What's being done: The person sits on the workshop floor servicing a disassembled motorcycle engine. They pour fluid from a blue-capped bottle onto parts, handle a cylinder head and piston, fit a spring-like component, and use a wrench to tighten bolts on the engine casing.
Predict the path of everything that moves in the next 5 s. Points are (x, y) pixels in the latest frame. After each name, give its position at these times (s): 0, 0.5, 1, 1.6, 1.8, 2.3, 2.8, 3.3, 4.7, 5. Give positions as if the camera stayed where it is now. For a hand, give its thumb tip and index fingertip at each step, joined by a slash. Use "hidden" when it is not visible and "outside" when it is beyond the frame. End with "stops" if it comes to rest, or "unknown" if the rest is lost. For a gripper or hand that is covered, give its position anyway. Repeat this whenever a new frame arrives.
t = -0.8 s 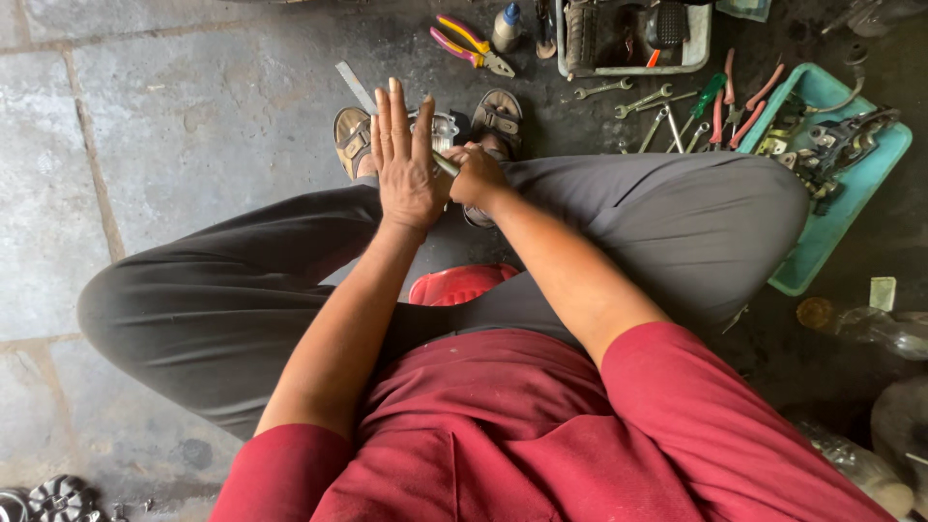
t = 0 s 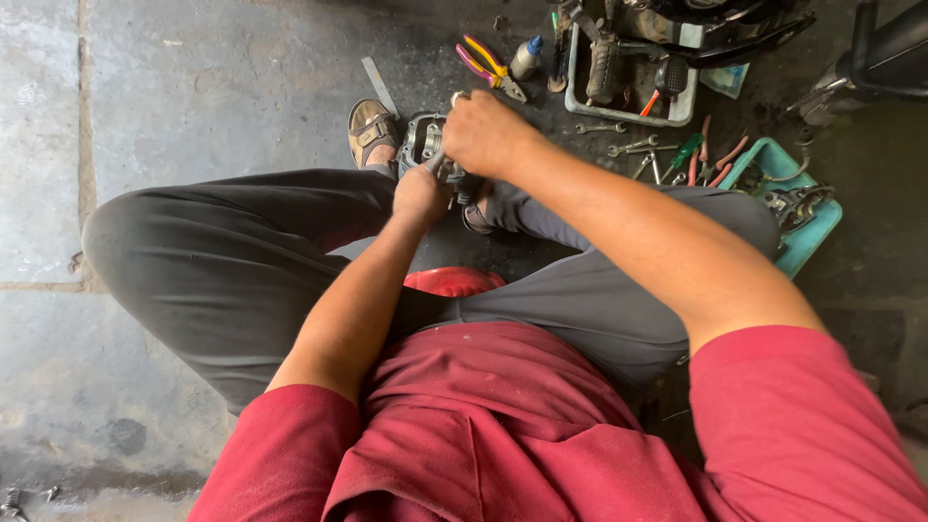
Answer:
left hand: (454, 183)/(443, 160) (455, 183)/(440, 152) (453, 179)/(443, 152) (460, 176)/(443, 166) (460, 176)/(444, 147) (458, 178)/(446, 150) (456, 176)/(444, 120) (453, 162)/(448, 122) (472, 118)/(467, 118) (473, 123)/(466, 123)
right hand: (456, 146)/(461, 136) (436, 126)/(456, 100) (435, 142)/(449, 139) (449, 147)/(452, 132) (427, 152)/(453, 144) (429, 99)/(432, 45) (449, 77)/(451, 88) (452, 74)/(463, 102) (466, 185)/(450, 165) (457, 186)/(439, 160)

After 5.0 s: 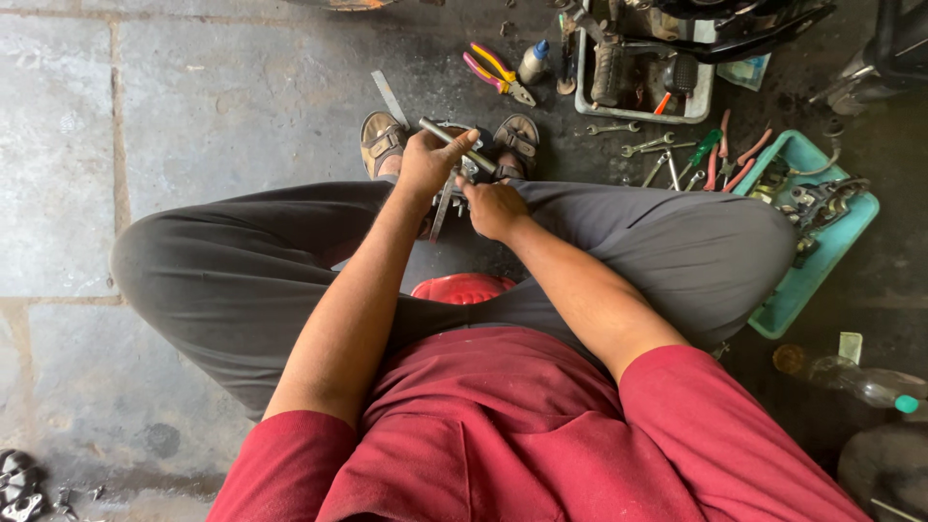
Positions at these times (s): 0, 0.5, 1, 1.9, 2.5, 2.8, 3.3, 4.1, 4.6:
metal T-handle socket wrench: (458, 146) (460, 150) (465, 157) (475, 169) (473, 127) (470, 129) (449, 122) (461, 132) (469, 123)
left hand: (478, 131)/(472, 131) (477, 134)/(452, 136) (482, 158)/(478, 143) (488, 170)/(483, 135) (468, 127)/(478, 107) (475, 80)/(479, 119) (506, 143)/(484, 114) (468, 169)/(458, 100) (484, 129)/(466, 132)
right hand: (466, 193)/(448, 168) (467, 186)/(466, 192) (457, 186)/(457, 185) (445, 186)/(443, 155) (448, 183)/(459, 171) (442, 181)/(457, 173) (434, 178)/(439, 156) (439, 180)/(450, 181) (449, 179)/(453, 182)

